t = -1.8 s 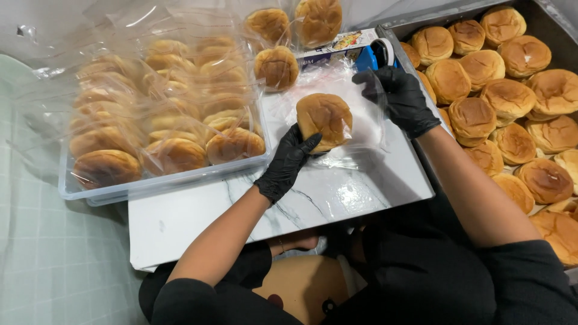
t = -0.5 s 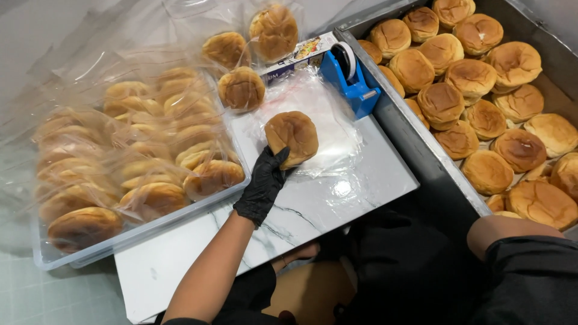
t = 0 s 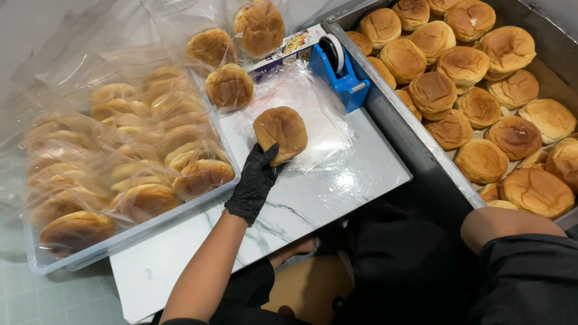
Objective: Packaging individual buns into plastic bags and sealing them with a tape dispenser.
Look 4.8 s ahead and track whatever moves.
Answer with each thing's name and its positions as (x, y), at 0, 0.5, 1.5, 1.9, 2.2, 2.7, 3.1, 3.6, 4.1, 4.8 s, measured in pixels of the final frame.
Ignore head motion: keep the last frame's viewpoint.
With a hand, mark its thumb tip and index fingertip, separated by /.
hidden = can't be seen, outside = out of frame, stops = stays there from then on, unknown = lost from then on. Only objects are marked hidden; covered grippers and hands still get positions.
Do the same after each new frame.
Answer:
bun in a clear plastic bag: (281, 134) (281, 134) (287, 137) (280, 135) (275, 132) (277, 132) (292, 133) (311, 154) (297, 161) (301, 161)
left hand: (278, 142)/(275, 131) (281, 142)/(276, 129) (294, 147)/(281, 130) (283, 145)/(278, 125) (259, 134)/(269, 128) (273, 137)/(269, 128) (269, 139)/(266, 131) (280, 146)/(279, 129) (263, 139)/(274, 134) (267, 146)/(282, 137)

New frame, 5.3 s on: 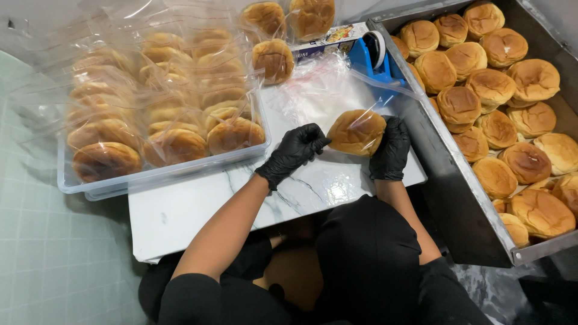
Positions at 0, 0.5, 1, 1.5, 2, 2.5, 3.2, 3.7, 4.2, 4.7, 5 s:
bun in a clear plastic bag: (357, 133) (360, 132) (342, 141) (325, 118) (324, 118) (326, 119) (332, 126) (335, 128) (336, 128) (329, 121) (329, 121)
left hand: (331, 140)/(325, 144) (321, 128)/(316, 133) (339, 142)/(335, 130) (318, 121)/(312, 112) (317, 119)/(311, 109) (318, 122)/(314, 110) (324, 127)/(320, 114) (327, 127)/(325, 117) (329, 127)/(326, 117) (322, 120)/(319, 110) (303, 109)/(309, 107)
right hand: (391, 117)/(387, 118) (392, 120)/(387, 122) (374, 121)/(368, 121) (357, 126)/(359, 127) (357, 124)/(358, 127) (366, 119)/(364, 121) (366, 119)/(366, 118) (366, 122)/(368, 119) (377, 122)/(374, 118) (355, 114)/(357, 102) (336, 120)/(343, 107)

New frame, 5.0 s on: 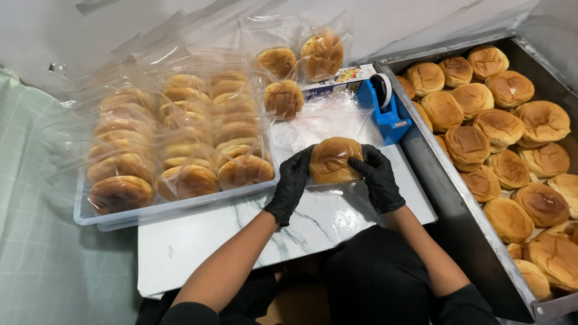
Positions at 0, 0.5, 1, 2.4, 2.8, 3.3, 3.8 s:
bun in a clear plastic bag: (337, 161) (341, 164) (357, 152) (324, 151) (331, 152) (340, 164) (338, 171)
left hand: (311, 149)/(317, 147) (314, 157)/(314, 161) (350, 183)/(338, 149) (323, 178)/(315, 151) (352, 203)/(347, 156) (318, 154)/(311, 136) (322, 158)/(317, 153)
right hand: (343, 160)/(350, 148) (349, 161)/(359, 151) (363, 159)/(382, 148) (327, 186)/(333, 154) (331, 169)/(347, 143) (350, 160)/(353, 144) (351, 161)/(351, 145)

